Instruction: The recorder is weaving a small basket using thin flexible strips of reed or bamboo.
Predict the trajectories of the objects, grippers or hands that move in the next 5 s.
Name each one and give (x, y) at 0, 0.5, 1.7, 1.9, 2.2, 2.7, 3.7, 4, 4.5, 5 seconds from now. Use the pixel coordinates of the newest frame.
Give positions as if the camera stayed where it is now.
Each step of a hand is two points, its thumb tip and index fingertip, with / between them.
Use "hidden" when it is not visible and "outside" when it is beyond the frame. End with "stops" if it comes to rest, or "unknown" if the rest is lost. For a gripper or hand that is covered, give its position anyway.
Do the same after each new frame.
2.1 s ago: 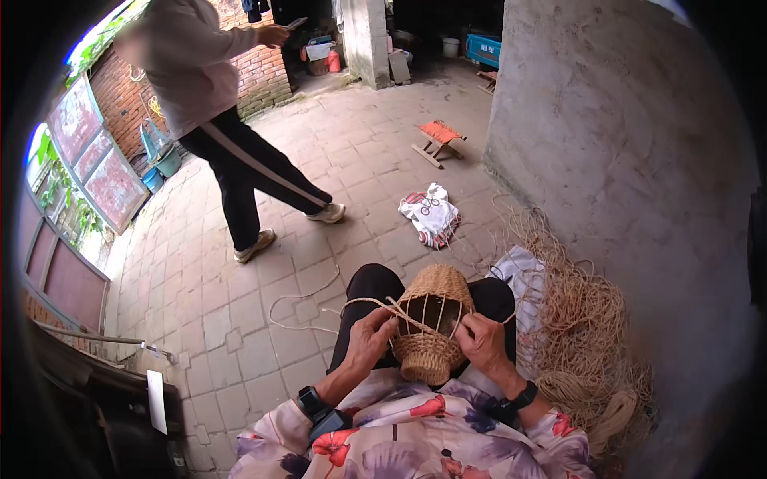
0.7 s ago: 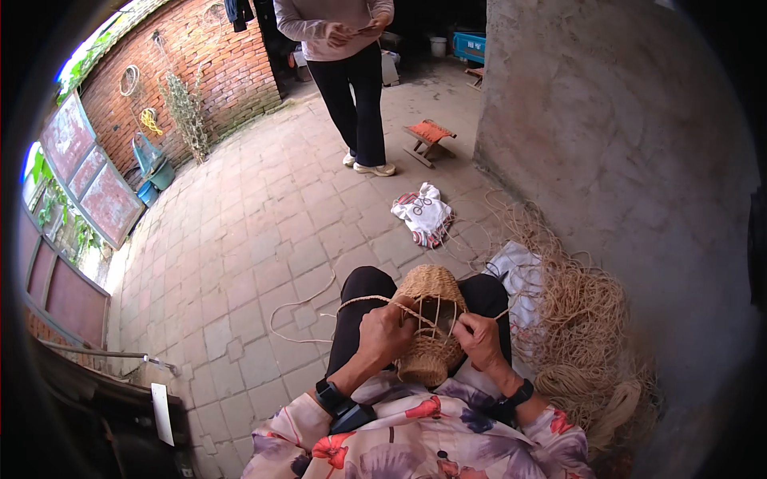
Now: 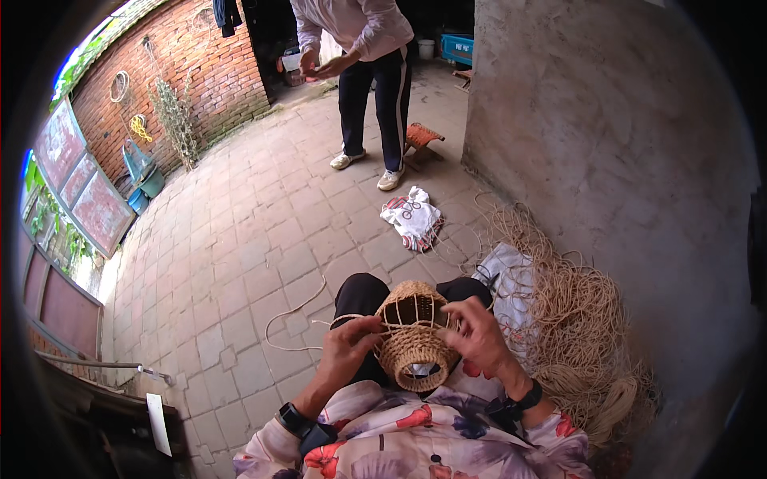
left hand: (374, 335)/(378, 322) (364, 340)/(366, 334) (379, 344)/(393, 334) (380, 341)/(390, 334) (383, 345)/(390, 334) (384, 349)/(394, 340) (382, 341)/(386, 329) (376, 344)/(379, 335) (377, 350)/(378, 343) (377, 358)/(379, 354)
right hand: (446, 327)/(450, 310) (440, 326)/(433, 320) (451, 316)/(454, 317) (449, 312)/(453, 313) (450, 314)/(453, 314) (450, 314)/(452, 314) (453, 310)/(456, 305) (434, 327)/(425, 319) (410, 335)/(401, 333) (440, 324)/(427, 323)

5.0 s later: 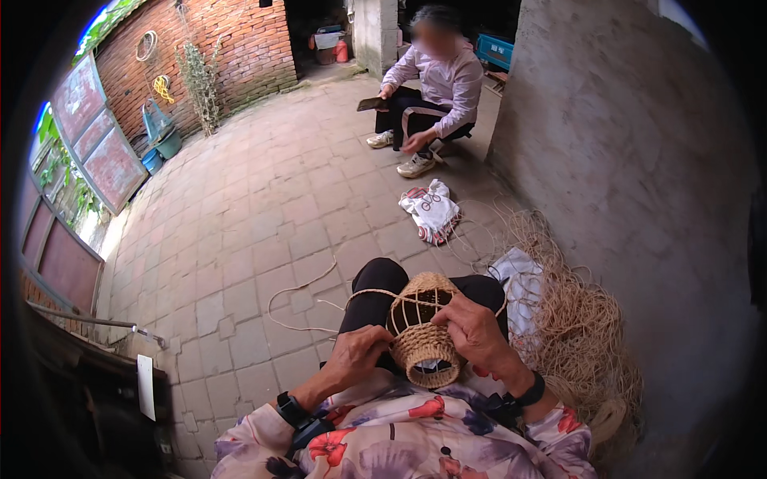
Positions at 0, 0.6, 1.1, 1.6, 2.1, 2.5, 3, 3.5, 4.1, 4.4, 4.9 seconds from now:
small woven basket: (425, 328) (428, 328) (434, 319) (430, 321) (426, 316) (424, 319) (427, 319) (427, 319) (427, 318) (428, 319) (434, 313)
thin tan weaving strand: (369, 291) (367, 296) (401, 314) (403, 325) (378, 295) (377, 274) (379, 265) (401, 301) (415, 294) (418, 307) (441, 257)
left hand: (386, 346)/(388, 342) (383, 346)/(384, 341) (388, 336)/(391, 324) (386, 328)/(387, 320) (413, 330)/(412, 318) (439, 298)/(437, 294) (434, 311)/(436, 289) (377, 307)/(382, 297) (405, 292)/(404, 290) (415, 304)/(410, 300) (435, 309)/(436, 306)
right hand: (455, 319)/(443, 317) (467, 317)/(464, 308) (451, 311)/(445, 308) (452, 328)/(449, 322) (438, 329)/(441, 324) (437, 330)/(440, 323) (444, 333)/(438, 327) (432, 333)/(420, 319) (412, 337)/(416, 328) (416, 340)/(419, 331) (470, 310)/(469, 305)

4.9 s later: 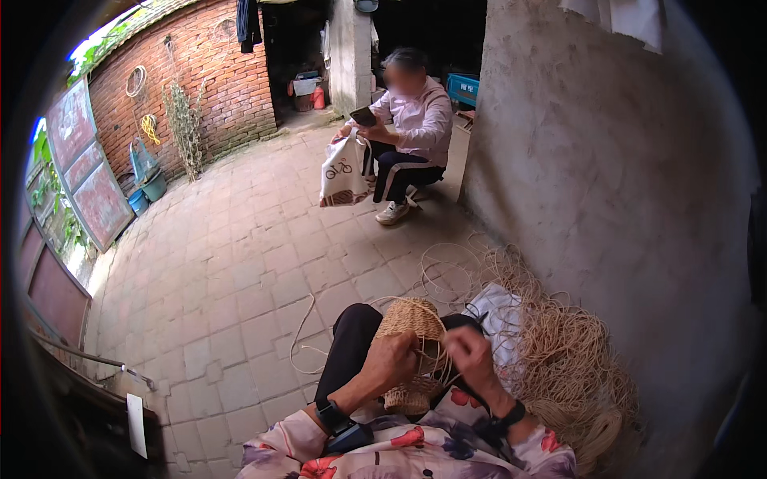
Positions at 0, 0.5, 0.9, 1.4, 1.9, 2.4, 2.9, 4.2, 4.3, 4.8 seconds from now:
thin tan weaving strand: (413, 302) (450, 343) (471, 357) (391, 350) (463, 347) (403, 332) (410, 345) (401, 359) (359, 348) (396, 355)
left hand: (411, 350)/(412, 347) (407, 355)/(410, 353) (391, 367)/(393, 357) (353, 352)/(355, 360) (377, 352)/(386, 362) (368, 346)/(372, 358) (392, 346)/(396, 341) (382, 364)/(381, 357) (343, 352)/(340, 348) (385, 356)/(383, 351)
right hand: (444, 349)/(443, 344) (476, 304)/(472, 304) (547, 319)/(544, 321) (448, 341)/(445, 335) (414, 364)/(418, 360) (433, 340)/(433, 336) (420, 348)/(421, 349) (464, 353)/(460, 340) (457, 357)/(455, 341) (450, 363)/(453, 350)

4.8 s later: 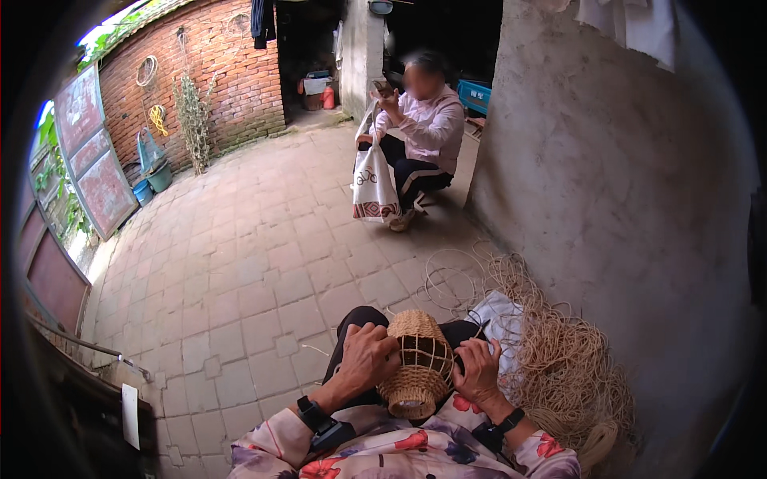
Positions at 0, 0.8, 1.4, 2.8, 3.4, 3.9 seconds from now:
thin tan weaving strand: (401, 356) (334, 329) (341, 322) (339, 322) (340, 319) (364, 333)
left hand: (391, 356)/(389, 351) (397, 358)/(397, 347) (398, 355)/(396, 348) (390, 349)/(391, 347) (396, 346)/(397, 342) (337, 330)/(336, 329)

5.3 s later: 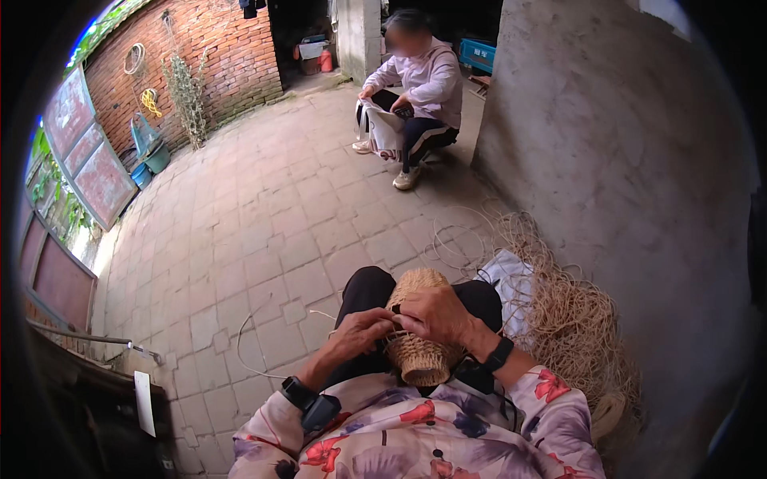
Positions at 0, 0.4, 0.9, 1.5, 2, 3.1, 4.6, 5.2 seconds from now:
small woven basket: (422, 327) (422, 325) (421, 323) (404, 329) (407, 324) (423, 323) stops
thin tan weaving strand: (389, 332) (349, 330) (368, 319) stops
long tan reed cord: hidden hidden hidden hidden (537, 316) (438, 285) (354, 361) (412, 342)
left hand: (386, 322)/(393, 319) (425, 341)/(426, 330) (395, 329)/(396, 324) (372, 338)/(370, 338) (375, 338)/(373, 333) (299, 267)/(303, 277) (363, 314)/(357, 298) (344, 285)/(347, 279)
right hand: (402, 321)/(413, 317) (437, 314)/(450, 320) (493, 297)/(493, 304) (523, 356)/(521, 355) (541, 315)/(539, 312) (532, 290)/(534, 285) (449, 341)/(439, 332) (484, 286)/(467, 305)

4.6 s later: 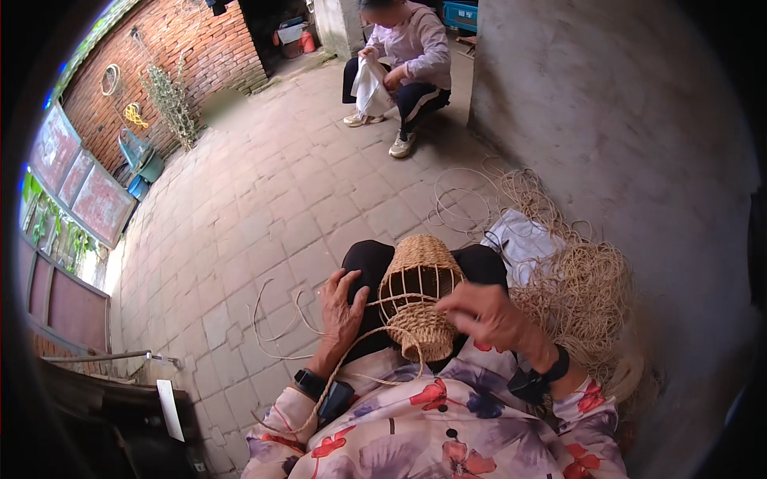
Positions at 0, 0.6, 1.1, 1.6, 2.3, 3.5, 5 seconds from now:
long tan reed cord: (354, 344) (411, 319) (417, 244) (401, 239) (244, 314) (367, 326) (419, 280)
left hand: (364, 291)/(356, 275) (336, 264)/(339, 258) (335, 272)/(343, 282) (234, 283)/(237, 285) (220, 239)/(227, 238) (318, 287)/(307, 296) (427, 293)/(441, 288)
right hand: (453, 314)/(440, 306) (484, 252)/(468, 275) (517, 213)/(500, 223) (559, 201)/(549, 200) (438, 222)/(428, 214) (439, 285)/(443, 289) (470, 283)/(465, 281)

